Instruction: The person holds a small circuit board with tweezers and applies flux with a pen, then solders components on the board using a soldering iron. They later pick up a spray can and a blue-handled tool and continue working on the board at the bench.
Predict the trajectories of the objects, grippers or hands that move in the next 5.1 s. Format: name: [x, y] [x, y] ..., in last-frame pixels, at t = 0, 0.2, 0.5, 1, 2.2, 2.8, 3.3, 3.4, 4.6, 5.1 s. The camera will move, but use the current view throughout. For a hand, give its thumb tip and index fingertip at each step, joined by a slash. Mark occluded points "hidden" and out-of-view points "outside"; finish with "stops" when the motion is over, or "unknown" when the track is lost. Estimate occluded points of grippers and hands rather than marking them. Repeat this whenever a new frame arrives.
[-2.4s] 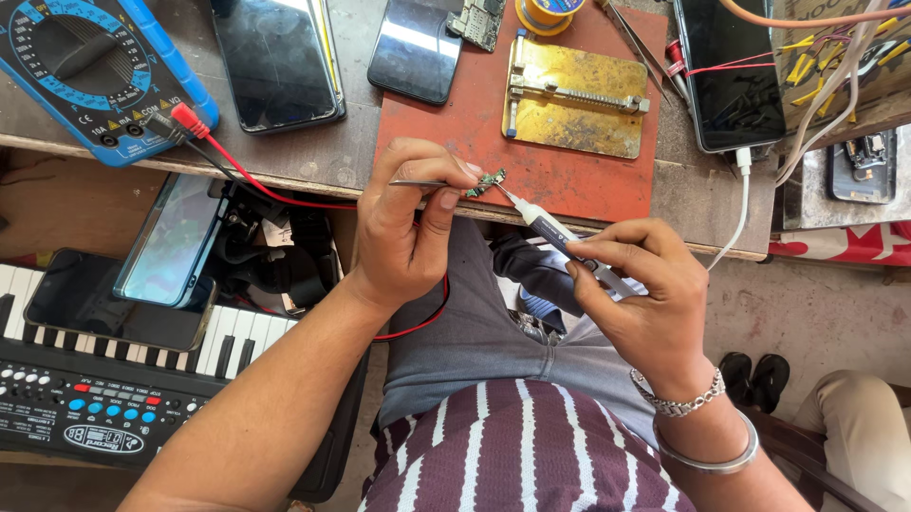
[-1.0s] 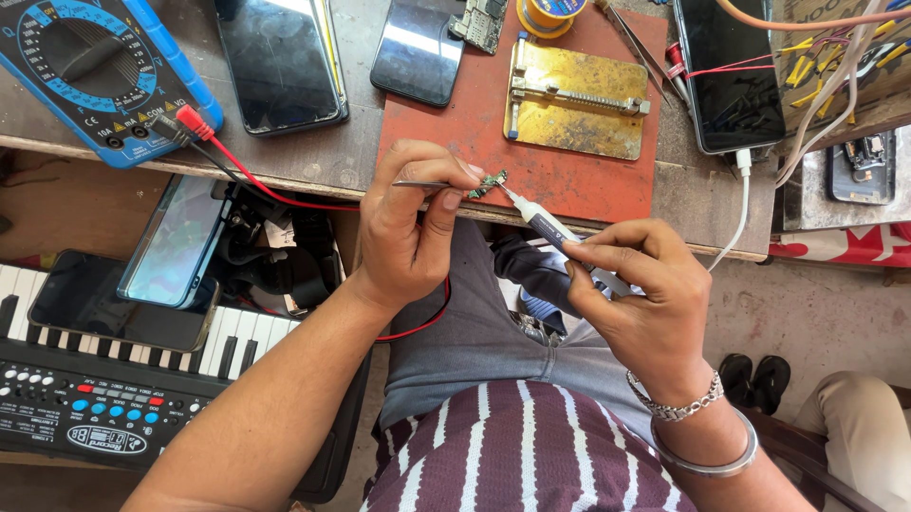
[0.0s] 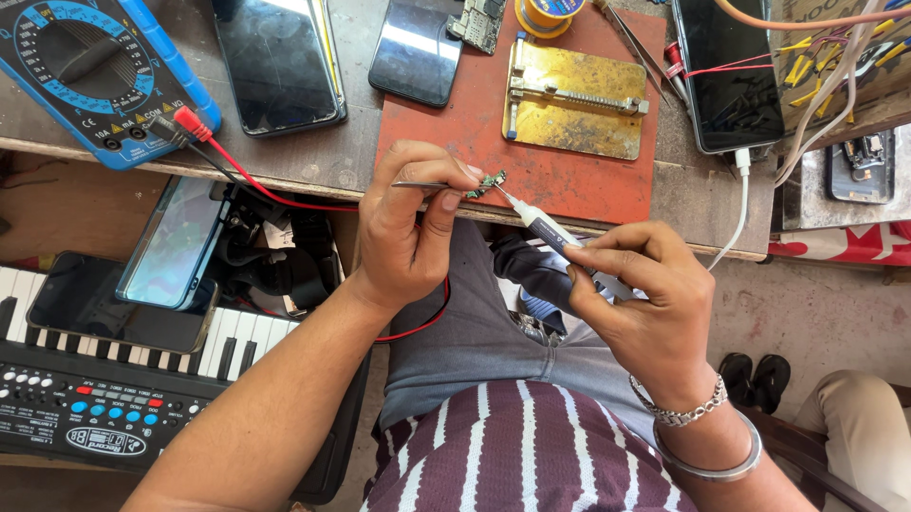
white flux syringe with blue label: [561, 242] [560, 241] [564, 242] [572, 239] [569, 238] [568, 237] [566, 234] [564, 234] [620, 193] [699, 62]
right hand: [578, 270]/[575, 244] [579, 272]/[576, 245] [582, 271]/[581, 247] [584, 263]/[585, 238] [584, 260]/[582, 238] [583, 260]/[581, 236] [581, 257]/[579, 235] [581, 259]/[580, 235] [632, 225]/[645, 200] [685, 96]/[696, 78]

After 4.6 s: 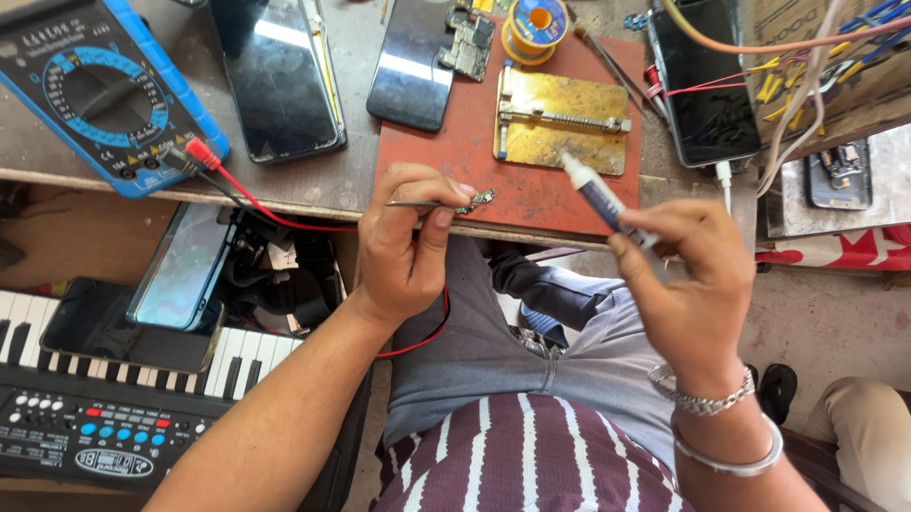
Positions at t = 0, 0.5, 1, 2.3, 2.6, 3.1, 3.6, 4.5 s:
white flux syringe with blue label: [605, 206] [665, 85] [646, 70] stops
dark grey corded soldering iron: hidden hidden hidden [590, 198] [646, 189] [638, 157] stops
right hand: [618, 236]/[628, 213] [662, 115]/[671, 99] [643, 87]/[667, 29] [596, 198]/[563, 156] [609, 167]/[631, 136] [604, 110]/[624, 107] [597, 112]/[617, 109] [595, 116]/[615, 108]

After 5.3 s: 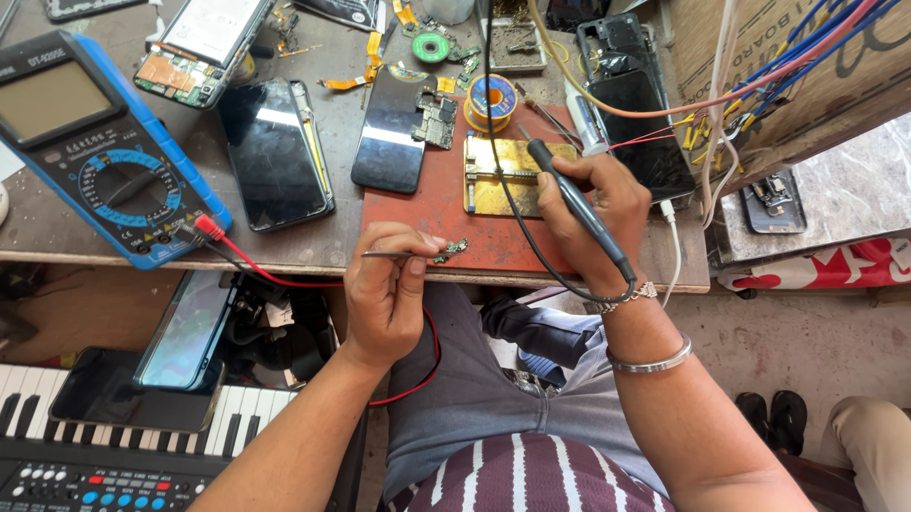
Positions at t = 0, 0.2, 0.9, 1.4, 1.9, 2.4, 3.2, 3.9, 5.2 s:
dark grey corded soldering iron: [578, 205] [587, 238] [590, 275] [582, 276] [579, 277] [579, 278] [580, 278] [580, 278] [564, 310]
right hand: [546, 174]/[562, 167] [556, 209]/[570, 183] [528, 264]/[530, 247] [520, 267]/[522, 251] [518, 270]/[521, 251] [517, 271]/[519, 252] [516, 269]/[519, 251] [519, 270]/[521, 253] [503, 283]/[511, 272]

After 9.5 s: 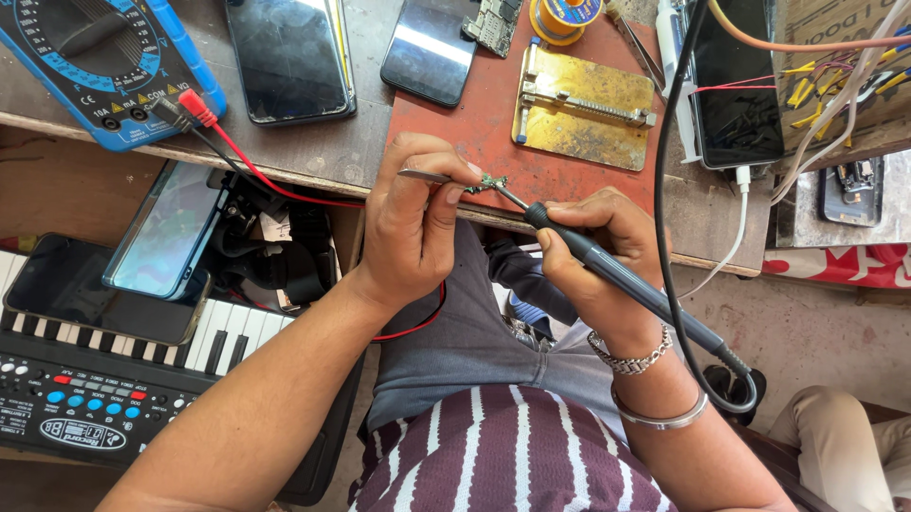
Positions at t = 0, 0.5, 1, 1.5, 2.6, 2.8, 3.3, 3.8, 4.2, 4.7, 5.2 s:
dark grey corded soldering iron: [613, 272] [619, 274] [619, 274] [638, 260] [658, 217] [651, 53] outside outside outside hidden hidden
right hand: [543, 235]/[557, 221] [546, 236]/[559, 222] [548, 235]/[561, 221] [568, 223]/[582, 211] [596, 168]/[638, 152] [612, 46]/outside unknown

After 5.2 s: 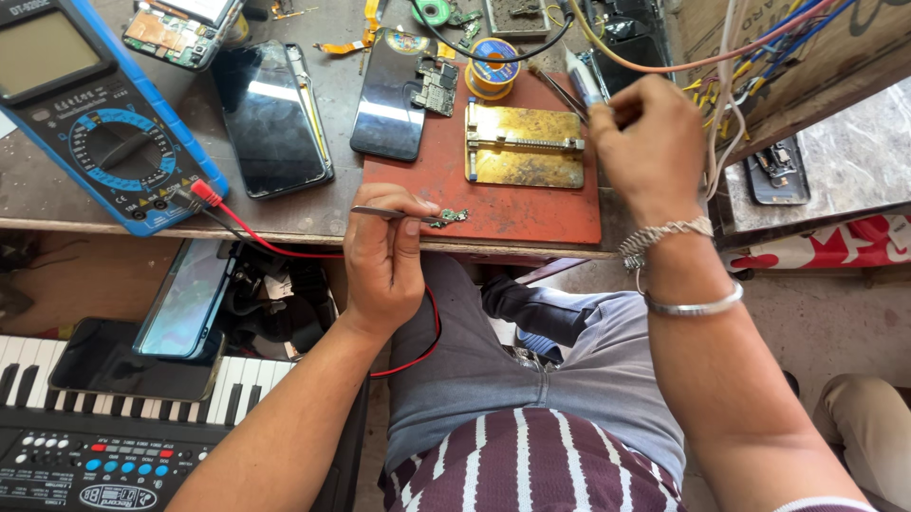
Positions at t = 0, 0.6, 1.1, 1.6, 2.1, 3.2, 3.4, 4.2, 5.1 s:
white flux syringe with blue label: [591, 97] [597, 117] [549, 219] [534, 244] stops
right hand: [598, 107]/[615, 110] [598, 138]/[615, 127] [563, 261]/[576, 238] [552, 266]/[562, 251] stops

